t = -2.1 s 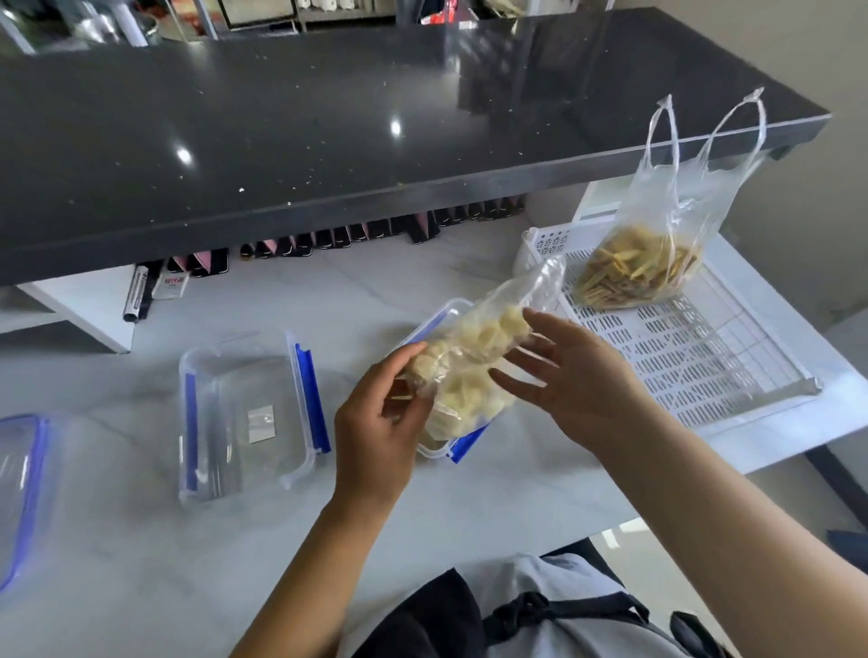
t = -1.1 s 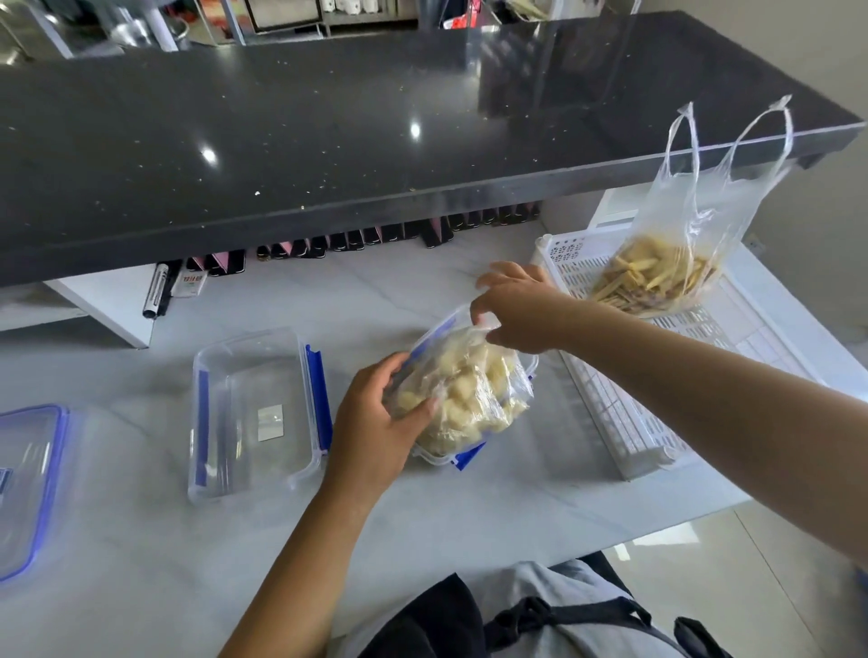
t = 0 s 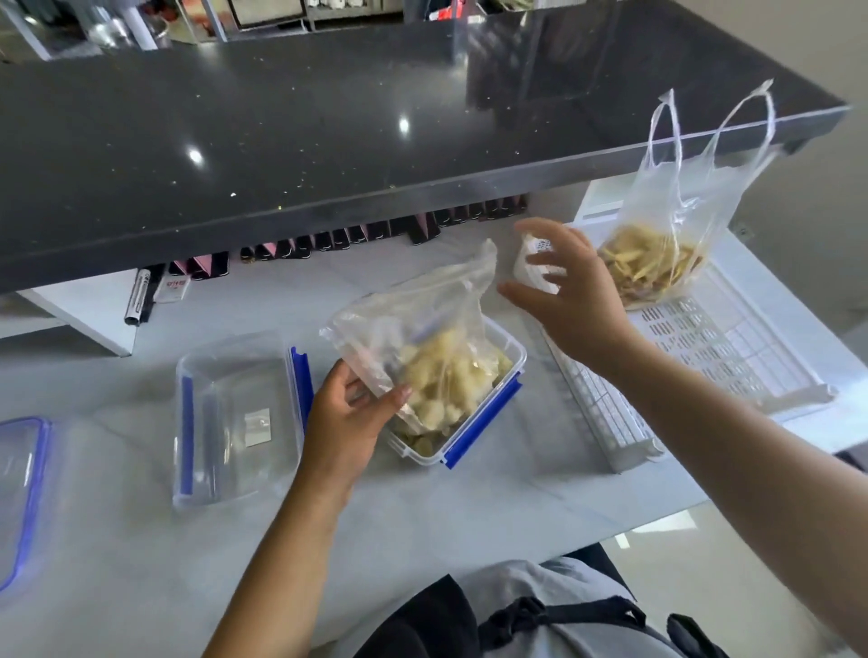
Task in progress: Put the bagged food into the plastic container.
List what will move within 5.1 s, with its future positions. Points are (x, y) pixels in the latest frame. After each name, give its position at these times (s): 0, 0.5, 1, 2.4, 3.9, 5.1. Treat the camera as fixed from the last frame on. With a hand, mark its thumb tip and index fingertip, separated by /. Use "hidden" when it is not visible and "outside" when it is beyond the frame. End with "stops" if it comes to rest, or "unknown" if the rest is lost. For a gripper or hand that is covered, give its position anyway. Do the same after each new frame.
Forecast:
clear plastic bag of pale round snacks: (427, 346) (415, 316) (426, 315) (457, 278) (787, 346) (694, 386)
left hand: (416, 389)/(390, 360) (384, 360)/(382, 355) (387, 363)/(382, 353) (392, 271)/(398, 261) (675, 303)/(702, 285) (673, 392)/(653, 345)
right hand: (500, 286)/(512, 236) (470, 325)/(474, 325) (485, 319)/(485, 314) (520, 246)/(522, 250) outside (679, 381)/(655, 341)

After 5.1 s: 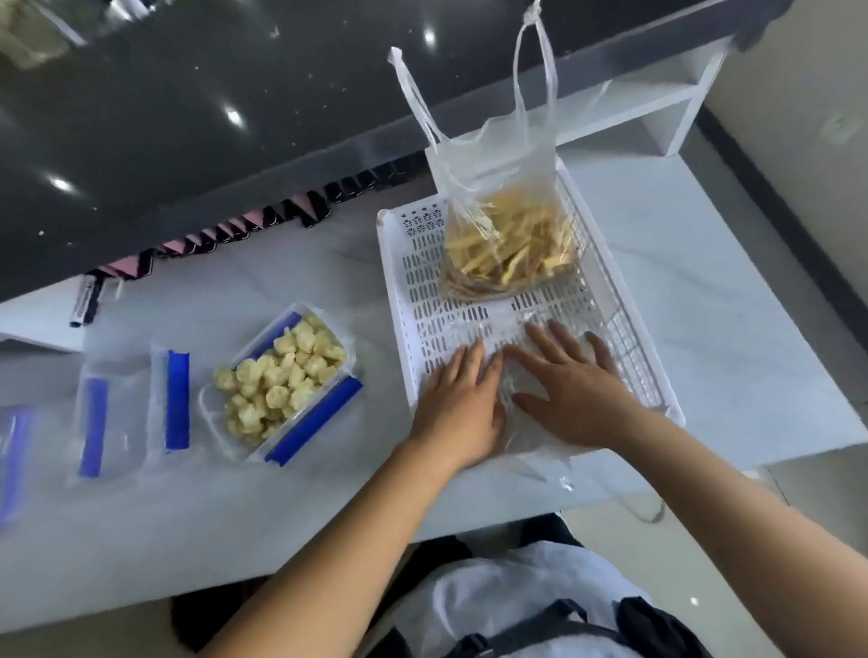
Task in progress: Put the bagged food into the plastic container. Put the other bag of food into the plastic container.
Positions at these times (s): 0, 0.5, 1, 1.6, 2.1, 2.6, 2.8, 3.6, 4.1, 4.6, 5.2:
clear plastic bag of yellow sticks: (505, 217) (505, 217) (505, 217) (505, 217) (505, 217) (505, 217) (505, 217) (499, 227) (502, 213) (417, 270) (130, 580)
clear plastic container with blue clips: (279, 387) (279, 387) (287, 384) (301, 422) (301, 408) (319, 387) stops
left hand: (503, 402)/(500, 343) (251, 455)/(227, 430) (162, 416)/(190, 418) (150, 478)/(185, 471) (191, 481)/(230, 472) (215, 469)/(219, 457) (245, 418)/(240, 385) (431, 93)/(438, 102) (410, 56)/(463, 54) (110, 20)/(300, 31) unknown
right hand: (511, 389)/(505, 338) (348, 383)/(337, 339) (282, 281)/(313, 315) (300, 327)/(326, 364) (255, 303)/(292, 328) (263, 361)/(273, 328) (336, 347)/(344, 296) (516, 73)/(531, 107) outside/(443, 35) outside/(353, 107) outside/(94, 584)

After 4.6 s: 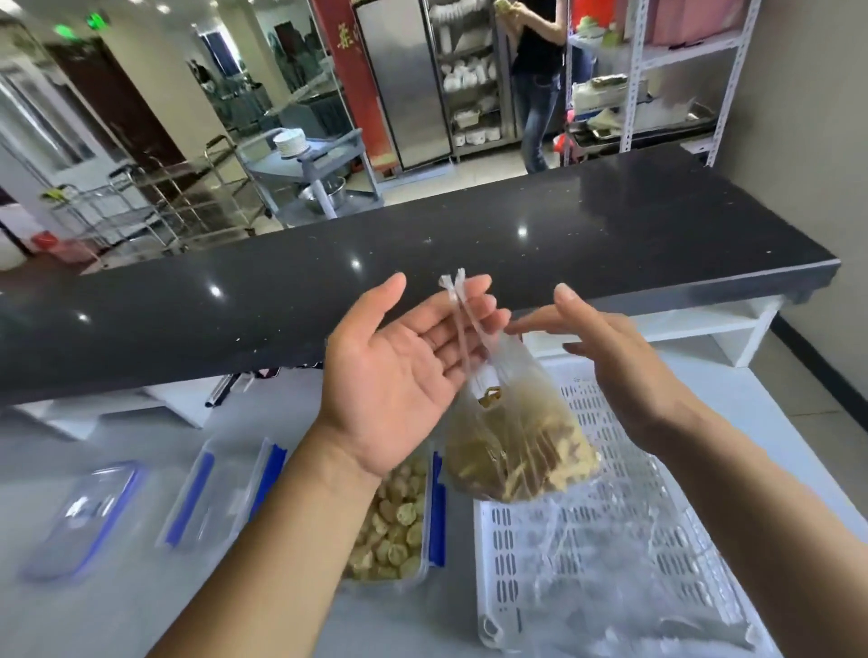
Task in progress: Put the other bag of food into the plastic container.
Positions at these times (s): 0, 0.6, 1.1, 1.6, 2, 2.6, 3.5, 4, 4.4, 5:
clear plastic bag of yellow sticks: (515, 427) (264, 615) (238, 650) (298, 533) (309, 547) (310, 544) (318, 536) (325, 504) (330, 494) (327, 513)
left hand: (409, 284)/(490, 291) outside outside (95, 474)/(114, 468) (149, 468)/(148, 471) (179, 471)/(186, 429) (188, 466)/(188, 464) (171, 488)/(168, 490) (179, 490)/(175, 492) (174, 513)/(160, 513)
right hand: (554, 287)/(502, 323) outside/(205, 632) outside (216, 570)/(243, 545) (210, 570)/(249, 548) (190, 560)/(236, 541) (204, 543)/(247, 529) (221, 500)/(254, 493) (233, 488)/(257, 481) (238, 515)/(259, 496)

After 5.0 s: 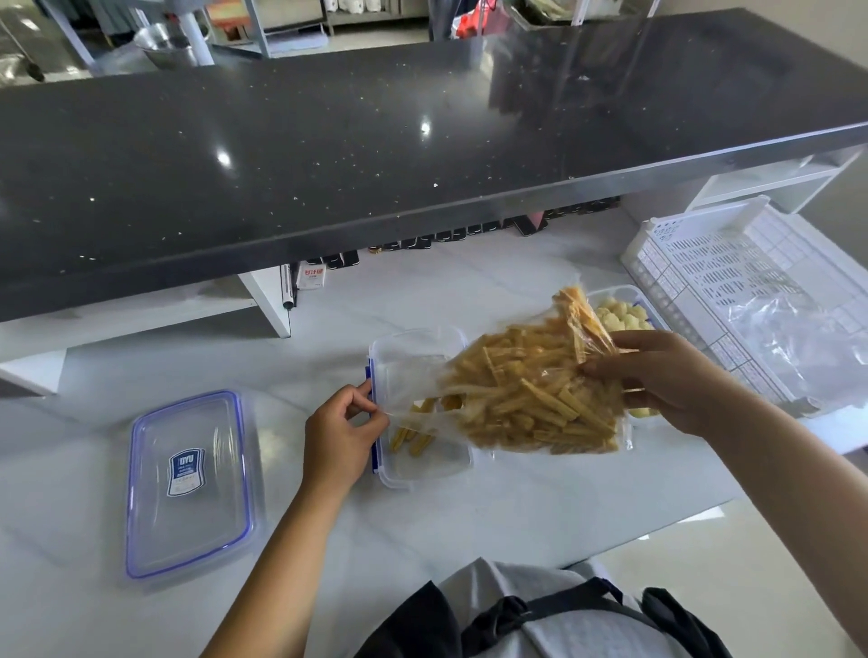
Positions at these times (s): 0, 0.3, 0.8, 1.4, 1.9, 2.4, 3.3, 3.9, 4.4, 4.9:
clear plastic bag of yellow sticks: (529, 384) (534, 395) (517, 394) (510, 382) (492, 424) (479, 422) (469, 405) (480, 401) (460, 378) (460, 373)
clear plastic container with blue clips: (423, 407) (438, 438) (439, 435) (440, 433) (436, 440) (449, 436) stops
left hand: (379, 419)/(368, 422) (391, 439)/(377, 398) (388, 436)/(372, 390) (396, 428)/(375, 390) (409, 398)/(403, 351) (511, 531)/(454, 395) (413, 470)/(404, 436) (444, 474)/(434, 462) (473, 468)/(437, 452) (448, 431)/(451, 421)
right hand: (585, 372)/(576, 353) (597, 378)/(590, 359) (584, 373)/(576, 354) (582, 344)/(575, 331) (531, 379)/(536, 365) (500, 381)/(503, 366) (498, 329)/(496, 324) (526, 369)/(518, 370) (527, 398)/(517, 372) (501, 380)/(505, 392)

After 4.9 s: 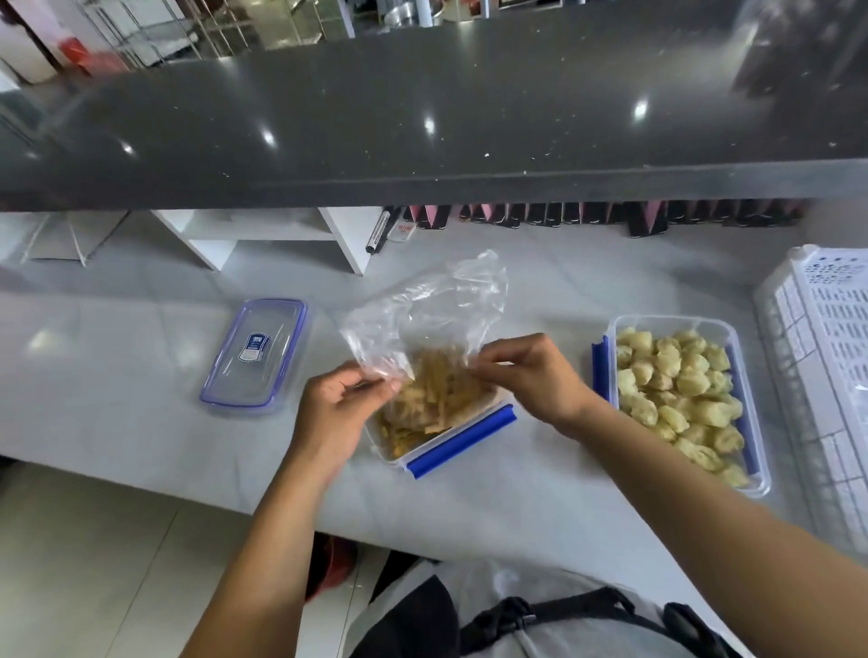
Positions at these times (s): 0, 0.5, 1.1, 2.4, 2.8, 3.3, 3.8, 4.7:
clear plastic bag of yellow sticks: (427, 336) (416, 318) (409, 322) (417, 298) (407, 284) (404, 252) (411, 236) (815, 298)
single yellow snack stick: hidden (500, 455) (502, 476) hidden hidden hidden hidden hidden
left hand: (396, 383)/(396, 373) (373, 366)/(367, 354) (385, 382)/(373, 373) (368, 341)/(361, 331) (356, 323)/(351, 315) (351, 314)/(347, 308) (346, 287)/(343, 279) (683, 341)/(696, 355)
right hand: (472, 360)/(470, 372) (476, 347)/(472, 344) (516, 485)/(509, 474) (490, 347)/(491, 338) (492, 309)/(489, 307) (508, 279)/(501, 273) (524, 256)/(520, 247) outside

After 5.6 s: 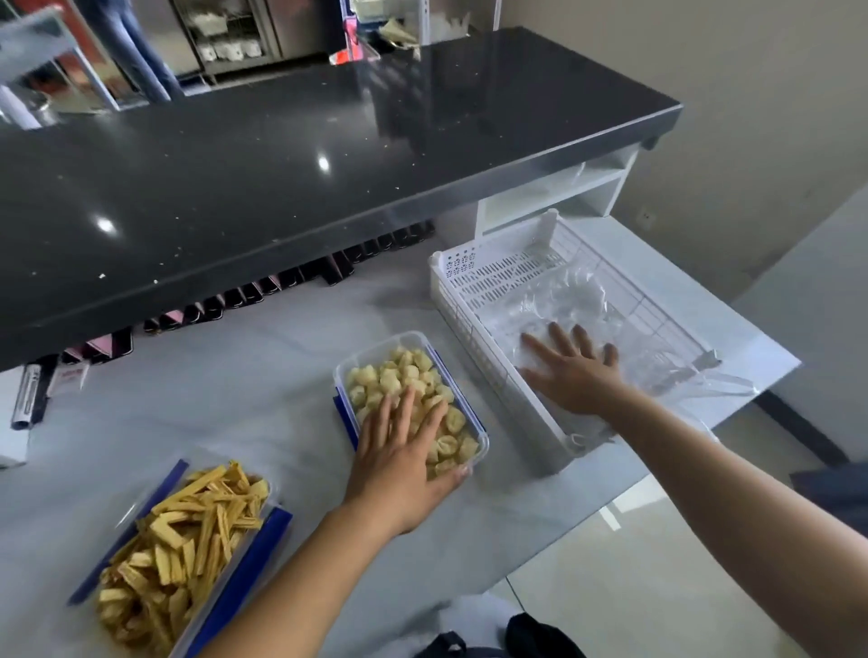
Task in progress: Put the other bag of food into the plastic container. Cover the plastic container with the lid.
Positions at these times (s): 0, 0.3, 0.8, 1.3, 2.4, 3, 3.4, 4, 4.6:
clear plastic bag of yellow sticks: (610, 353) (547, 342) stops
clear plastic container with blue clips: (179, 563) (179, 563) (190, 560) (196, 555) (80, 590) stops
clear lid with blue rim: outside outside outside outside outside outside outside outside (407, 497)
left hand: (467, 458)/(443, 389) (463, 465)/(441, 392) (165, 633)/(82, 600) outside outside outside outside outside/(170, 600) (379, 530)/(358, 479)
right hand: (518, 369)/(523, 334) (512, 356)/(522, 326) (228, 543)/(220, 470) (220, 569)/(269, 469) outside/(39, 639) outside/(86, 652) outside outside/(328, 604) (365, 604)/(420, 440)

